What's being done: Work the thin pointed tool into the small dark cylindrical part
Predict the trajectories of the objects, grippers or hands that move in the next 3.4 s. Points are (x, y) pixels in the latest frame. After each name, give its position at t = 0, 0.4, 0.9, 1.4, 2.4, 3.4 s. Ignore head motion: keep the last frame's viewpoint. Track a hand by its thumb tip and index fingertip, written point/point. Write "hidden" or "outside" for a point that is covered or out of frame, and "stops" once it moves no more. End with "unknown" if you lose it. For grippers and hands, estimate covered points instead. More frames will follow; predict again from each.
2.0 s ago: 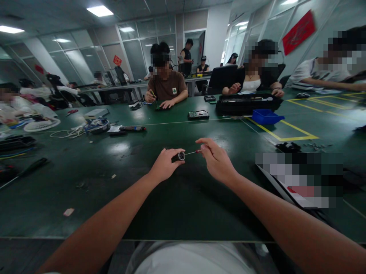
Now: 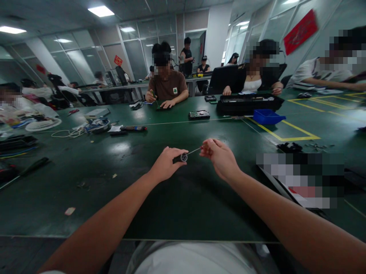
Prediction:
dark cylindrical part with silver rim: (181, 158) (181, 157) (180, 155) (180, 156) (180, 156) (175, 152)
left hand: (185, 161)/(188, 151) (185, 161)/(188, 150) (185, 160)/(185, 149) (185, 161)/(186, 152) (184, 160)/(186, 151) (180, 156)/(180, 148)
right hand: (207, 138)/(204, 145) (208, 138)/(206, 144) (204, 141)/(203, 144) (200, 145)/(200, 148) (207, 139)/(204, 143) (212, 137)/(208, 140)

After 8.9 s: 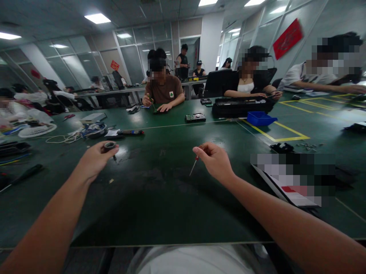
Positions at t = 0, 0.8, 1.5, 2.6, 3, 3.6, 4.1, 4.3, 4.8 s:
thin screwdriver with red collar: (197, 158) (197, 150) (195, 153) (196, 150) (196, 153) (196, 154) (200, 150) (199, 149) (195, 153)
dark cylindrical part with silver rim: (88, 174) (177, 157) stops
right hand: (194, 148)/(197, 155) (201, 143)/(198, 145) (196, 150)/(194, 153) (200, 143)/(198, 147) (198, 149)/(196, 151) (199, 147)/(193, 146) (204, 139)/(203, 146) (204, 140)/(201, 145) (195, 148)/(198, 153)

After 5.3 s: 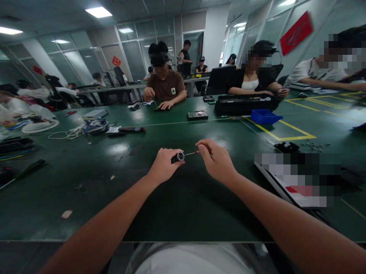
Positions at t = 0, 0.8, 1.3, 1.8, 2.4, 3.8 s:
right hand: (200, 146)/(196, 147) (207, 136)/(205, 144) (204, 139)/(202, 143) (200, 141)/(199, 145) (200, 142)/(199, 147) (206, 138)/(205, 143)

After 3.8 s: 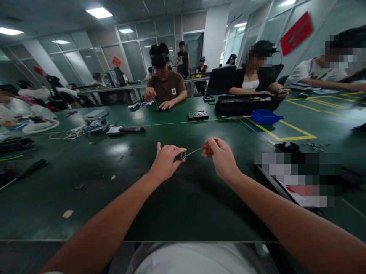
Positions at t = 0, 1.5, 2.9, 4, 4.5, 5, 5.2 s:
right hand: (207, 138)/(205, 143) (204, 140)/(202, 144) (207, 138)/(204, 142) (203, 146)/(197, 143) (203, 144)/(202, 142) (208, 136)/(206, 143) (206, 139)/(203, 143)

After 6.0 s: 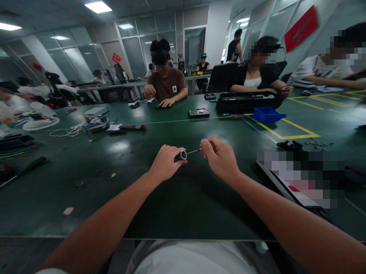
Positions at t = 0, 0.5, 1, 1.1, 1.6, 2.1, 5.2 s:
thin screwdriver with red collar: (200, 149) (201, 149) (204, 147) (205, 145) (211, 138) (213, 143) (213, 154)
dark cylindrical part with silver rim: (181, 156) (180, 155) (179, 152) (179, 152) (181, 153) (198, 155) hidden
left hand: (187, 162)/(186, 152) (186, 161)/(185, 151) (180, 154)/(185, 146) (182, 156)/(184, 147) (188, 157)/(186, 150) (203, 159)/(202, 156) unknown
right hand: (203, 142)/(200, 148) (206, 141)/(200, 139) (209, 135)/(207, 142) (209, 136)/(206, 142) (217, 131)/(213, 134) (211, 136)/(208, 137) (210, 137)/(204, 141)

